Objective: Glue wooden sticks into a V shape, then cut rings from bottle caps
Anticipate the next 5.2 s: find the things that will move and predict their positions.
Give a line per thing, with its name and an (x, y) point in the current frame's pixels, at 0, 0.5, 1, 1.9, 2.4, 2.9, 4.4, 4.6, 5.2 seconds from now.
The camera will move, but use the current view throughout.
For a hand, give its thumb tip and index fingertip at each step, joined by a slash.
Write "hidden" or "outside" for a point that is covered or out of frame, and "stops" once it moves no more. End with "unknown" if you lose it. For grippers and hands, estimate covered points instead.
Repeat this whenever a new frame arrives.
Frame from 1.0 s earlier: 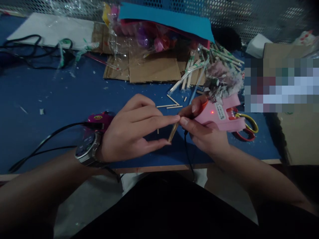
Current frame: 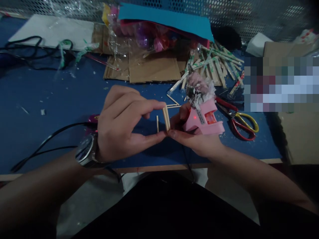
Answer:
pink hot glue gun: (200, 112) (199, 111) (204, 106) (209, 107) (209, 107) (200, 107) (206, 102) (205, 105) (203, 115)
glued pair of wooden sticks: (166, 119) (168, 121) (154, 107) (174, 121) (180, 121) (172, 117) (149, 99) (155, 101) (156, 102)
left hand: (168, 129)/(168, 108) (169, 132)/(167, 113) (162, 118)/(147, 85) (176, 136)/(176, 107) (176, 131)/(185, 108) (171, 127)/(174, 103) (158, 123)/(152, 85) (164, 126)/(156, 83) (165, 133)/(158, 82)
right hand: (167, 136)/(180, 120) (164, 140)/(180, 122) (181, 114)/(182, 113) (171, 133)/(185, 117) (174, 129)/(188, 117) (175, 124)/(182, 117) (214, 109)/(192, 113) unknown

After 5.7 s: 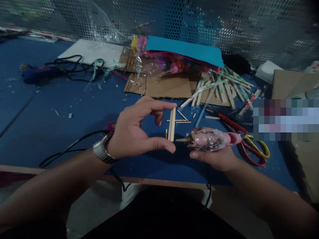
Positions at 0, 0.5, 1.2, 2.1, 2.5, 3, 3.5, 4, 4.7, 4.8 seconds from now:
glued pair of wooden sticks: (172, 124) (173, 125) (173, 126) (174, 128) (174, 130) (174, 131) (175, 132) stops
left hand: (179, 154)/(176, 106) (180, 155)/(175, 108) (179, 159)/(179, 108) (180, 160)/(181, 110) (178, 162)/(182, 110) (180, 159)/(183, 112) (179, 162)/(185, 114) (180, 162)/(184, 114) (179, 165)/(186, 115) (180, 166)/(186, 115)

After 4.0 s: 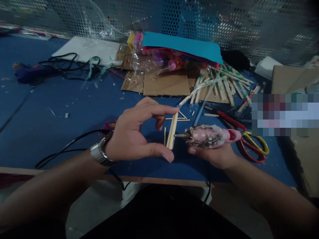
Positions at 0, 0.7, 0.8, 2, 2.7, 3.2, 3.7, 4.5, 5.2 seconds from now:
pink hot glue gun: (209, 136) (209, 135) (209, 135) (210, 134) (211, 133) (211, 132) (211, 131) (212, 130) (212, 128)
glued pair of wooden sticks: (172, 131) (173, 132) (173, 132) (173, 133) (173, 134) (173, 135) stops
left hand: (178, 161)/(182, 111) (178, 163)/(184, 112) (178, 164)/(184, 113) (179, 161)/(183, 114) (177, 167)/(185, 115) stops
right hand: (185, 151)/(184, 145) (185, 149)/(185, 144) (185, 149)/(185, 143) (186, 146)/(185, 141) (186, 145)/(182, 137) (186, 144)/(185, 137) (186, 143)/(185, 135) (186, 142)/(185, 135) (187, 140)/(187, 132)

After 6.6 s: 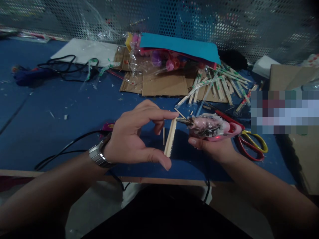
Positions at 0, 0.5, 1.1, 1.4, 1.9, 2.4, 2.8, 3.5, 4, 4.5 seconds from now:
pink hot glue gun: (210, 127) (210, 129) (209, 130) (211, 131) (209, 121) (176, 121) (169, 122) (236, 123) (242, 138) (243, 141)
glued pair of wooden sticks: (170, 137) (170, 137) (170, 136) (169, 134) (159, 117) (121, 90) (119, 94) (174, 129) (177, 136) (177, 136)
short wooden stick: (164, 136) (164, 136) (164, 136) (164, 136) (164, 136) (164, 136) (153, 141) (181, 141) (183, 138) (179, 137)
left hand: (176, 168)/(183, 116) (171, 171)/(182, 114) (174, 164)/(180, 116) (176, 161)/(180, 114) (166, 152)/(162, 97) (129, 124)/(119, 65) (138, 131)/(120, 68) (181, 151)/(179, 109) (182, 161)/(185, 118) (181, 161)/(187, 121)
right hand: (186, 138)/(184, 130) (185, 141)/(182, 132) (185, 140)/(180, 131) (187, 139)/(182, 129) (192, 129)/(188, 120) (167, 143)/(173, 126) (166, 142)/(172, 128) (180, 145)/(196, 124) (178, 156)/(190, 128) (177, 155)/(205, 136)

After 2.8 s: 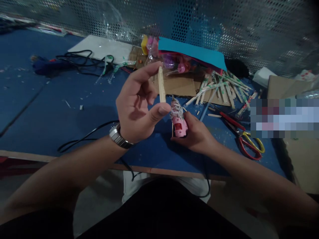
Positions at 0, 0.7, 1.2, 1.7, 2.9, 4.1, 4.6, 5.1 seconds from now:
pink hot glue gun: (178, 119) (243, 120) (248, 132) (248, 134) (246, 135) (242, 134) (241, 135) (239, 135)
glued pair of wooden sticks: (161, 85) (190, 121) (193, 128) stops
short wooden stick: (172, 130) (198, 123) (196, 129) (195, 129) (194, 130) (194, 128) stops
left hand: (172, 115)/(163, 65) (195, 141)/(196, 105) (196, 150)/(201, 113) (194, 150)/(203, 115) (196, 150)/(201, 119) (195, 143)/(193, 116) (196, 145)/(195, 117) (197, 146)/(192, 116)
right hand: (173, 138)/(181, 125) (193, 137)/(206, 120) (190, 146)/(201, 124) (189, 146)/(213, 131) (188, 146)/(200, 133) (193, 144)/(194, 113) unknown

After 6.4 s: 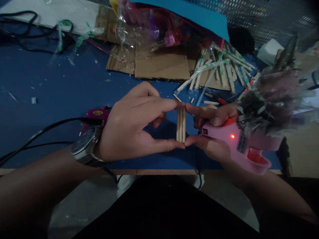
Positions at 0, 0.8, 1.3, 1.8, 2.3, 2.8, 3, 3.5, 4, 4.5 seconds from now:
pink hot glue gun: (247, 129) (246, 129) (244, 128) (255, 133) (256, 133) (244, 128) (239, 126) (243, 131) (235, 129) (239, 117)
glued pair of wooden sticks: (180, 125) (179, 124) (179, 124) (181, 122) (184, 129) (182, 132) (180, 129) (178, 126) (177, 124) (181, 122)
short wooden stick: (184, 125) (183, 124) (183, 124) (185, 124) (188, 131) (186, 134) (184, 130) (182, 126) (181, 124) (185, 122)
left hand: (187, 144)/(185, 112) (182, 135)/(188, 113) (184, 140)/(185, 112) (184, 141)/(193, 105) (181, 138)/(208, 114) (183, 147)/(196, 120) (184, 148)/(191, 115) (186, 146)/(183, 111) (186, 142)/(176, 117) (185, 144)/(189, 103)
right hand: (178, 145)/(185, 114) (179, 139)/(189, 123) (177, 137)/(186, 120) (183, 136)/(212, 128) (183, 137)/(210, 130) unknown

